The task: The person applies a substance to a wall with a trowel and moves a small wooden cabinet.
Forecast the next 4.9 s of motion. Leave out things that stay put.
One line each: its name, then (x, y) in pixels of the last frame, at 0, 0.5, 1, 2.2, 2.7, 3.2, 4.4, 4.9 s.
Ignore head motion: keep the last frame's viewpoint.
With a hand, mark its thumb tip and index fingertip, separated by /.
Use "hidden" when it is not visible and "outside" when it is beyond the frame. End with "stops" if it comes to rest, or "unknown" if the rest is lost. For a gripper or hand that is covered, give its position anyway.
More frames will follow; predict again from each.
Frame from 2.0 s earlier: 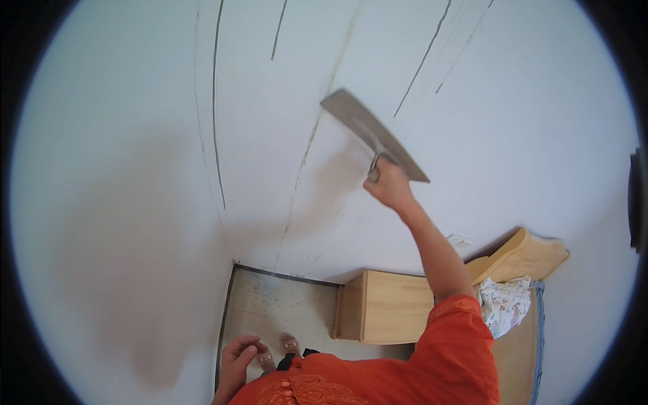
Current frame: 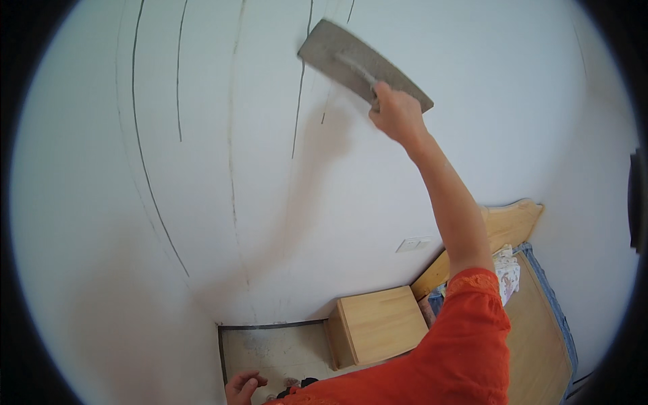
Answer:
metal plastering trowel: (364, 73) (359, 91) (357, 119) (362, 99) (353, 128) (392, 13) (372, 51) (361, 82)
right hand: (378, 101)/(381, 91) (368, 117)/(372, 112) (370, 146)/(371, 143) (377, 134)/(379, 133) (368, 162)/(369, 165) (398, 49)/(400, 44) (390, 81)/(392, 73) (378, 114)/(380, 107)

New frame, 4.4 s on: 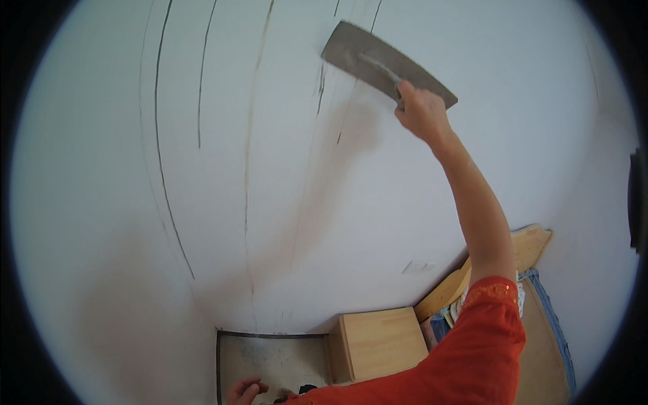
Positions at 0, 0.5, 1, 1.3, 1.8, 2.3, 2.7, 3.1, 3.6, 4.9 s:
metal plastering trowel: (388, 70) (377, 100) (376, 115) (376, 113) (430, 46) (408, 86) (405, 94) (383, 150) (394, 118) outside
left hand: (257, 385)/(259, 378) (253, 387)/(257, 381) (251, 388)/(255, 382) (249, 387)/(254, 381) (257, 382)/(260, 376) (279, 376)/(281, 370) (274, 380)/(279, 375) (262, 388)/(265, 382) (249, 384)/(252, 378) (99, 326)/(96, 321)
right hand: (404, 100)/(406, 93) (392, 133)/(394, 126) (391, 142)/(393, 139) (393, 145)/(395, 141) (435, 76)/(440, 68) (425, 115)/(427, 108) (417, 127)/(419, 122) (399, 177)/(402, 176) (407, 153)/(410, 147) outside

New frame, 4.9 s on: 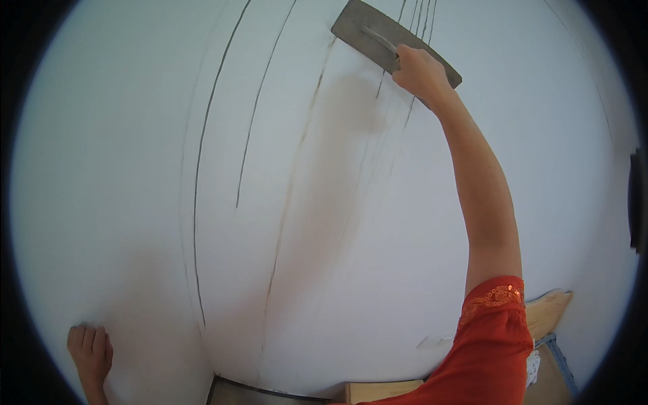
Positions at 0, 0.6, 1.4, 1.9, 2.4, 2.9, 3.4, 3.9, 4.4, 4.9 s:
metal plastering trowel: (394, 49) (402, 33) (397, 44) (401, 49) (398, 53) (388, 87) (391, 77) (357, 57) (334, 39) (321, 78)
left hand: (98, 337)/(97, 332) (101, 341)/(98, 335) (103, 343)/(99, 336) (104, 345)/(100, 338) (98, 347)/(94, 338) (100, 342)/(96, 336) (99, 344)/(94, 338) (102, 340)/(97, 334) (93, 352)/(87, 345) (93, 352)/(86, 347)
right hand: (405, 69)/(405, 62) (408, 53)/(409, 47) (404, 67)/(406, 61) (408, 73)/(410, 63) (409, 83)/(411, 77) (404, 119)/(406, 112) (407, 114)/(409, 107) (371, 96)/(374, 84) (345, 68)/(347, 59) (339, 108)/(340, 98)

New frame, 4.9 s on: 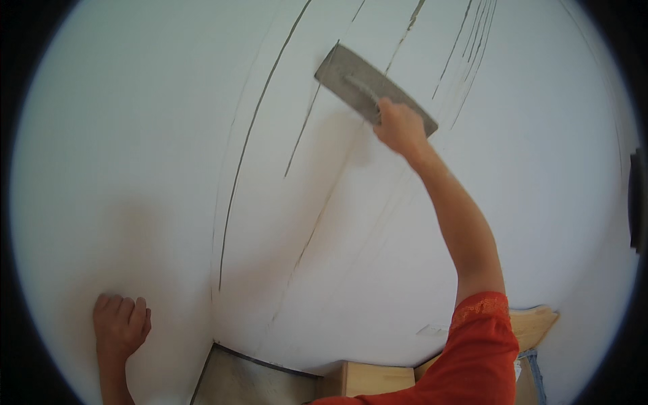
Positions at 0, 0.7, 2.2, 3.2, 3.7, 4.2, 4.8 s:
metal plastering trowel: (374, 93) (328, 184) (347, 40) (318, 89) (316, 89) (314, 104) (315, 94)
left hand: (141, 309)/(138, 305) (146, 312)/(142, 308) (148, 278)/(143, 270) (149, 281)/(145, 270) (152, 281)/(147, 273) stops
right hand: (384, 120)/(386, 112) (343, 200)/(342, 198) (351, 54)/(352, 49) (330, 113)/(331, 109) (326, 119)/(327, 113) (329, 125)/(330, 121) (330, 117)/(332, 112)

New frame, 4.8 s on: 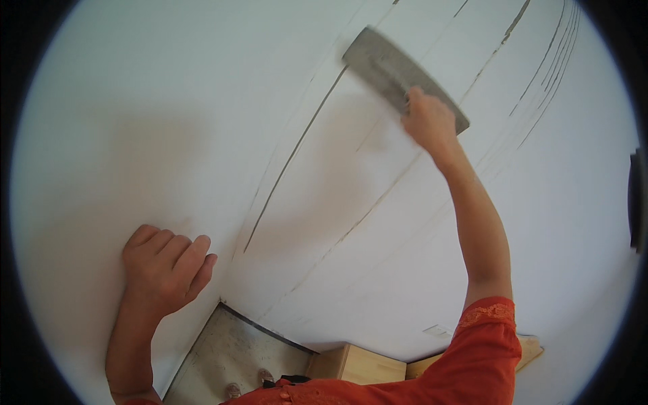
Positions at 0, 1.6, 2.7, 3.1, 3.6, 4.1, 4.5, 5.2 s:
metal plastering trowel: (404, 84) (411, 81) (412, 74) (377, 120) (390, 102) (435, 85) (381, 129) (368, 129)
right hand: (414, 111)/(416, 106) (416, 107)/(417, 105) (412, 101)/(414, 99) (385, 148)/(385, 146) (391, 132)/(392, 131) (391, 137)/(405, 127) (356, 166)/(368, 164) (347, 169)/(352, 161)

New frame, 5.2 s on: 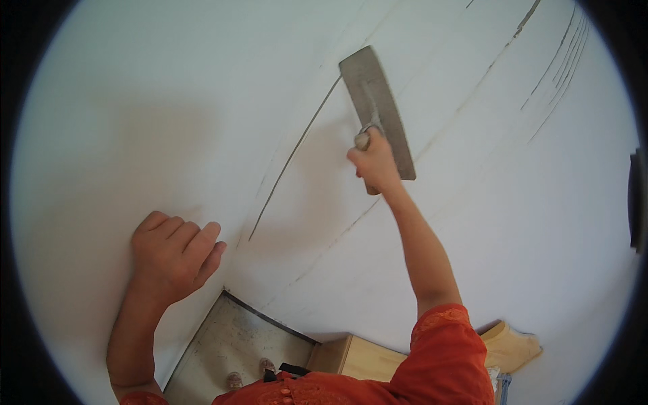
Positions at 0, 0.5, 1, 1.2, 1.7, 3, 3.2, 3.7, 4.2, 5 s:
metal plastering trowel: (377, 116) (360, 133) (333, 179) (362, 138) (321, 196) (277, 257) (280, 245) (312, 192) (326, 151) (283, 229)
left hand: (212, 242)/(209, 233) (209, 242)/(207, 234) (211, 242)/(208, 234) (211, 243)/(209, 233) (210, 245)/(210, 231) (209, 259)/(212, 237) (208, 259)/(210, 238) (212, 255)/(214, 242) (212, 249)/(212, 236) (223, 242)/(228, 225)
right hand: (354, 157)/(359, 150) (347, 167)/(353, 160) (327, 211)/(333, 201) (340, 183)/(348, 174) (312, 231)/(318, 220) (274, 282)/(278, 275) (274, 272)/(277, 266) (300, 233)/(308, 225) (305, 188)/(314, 181) (268, 255)/(275, 249)

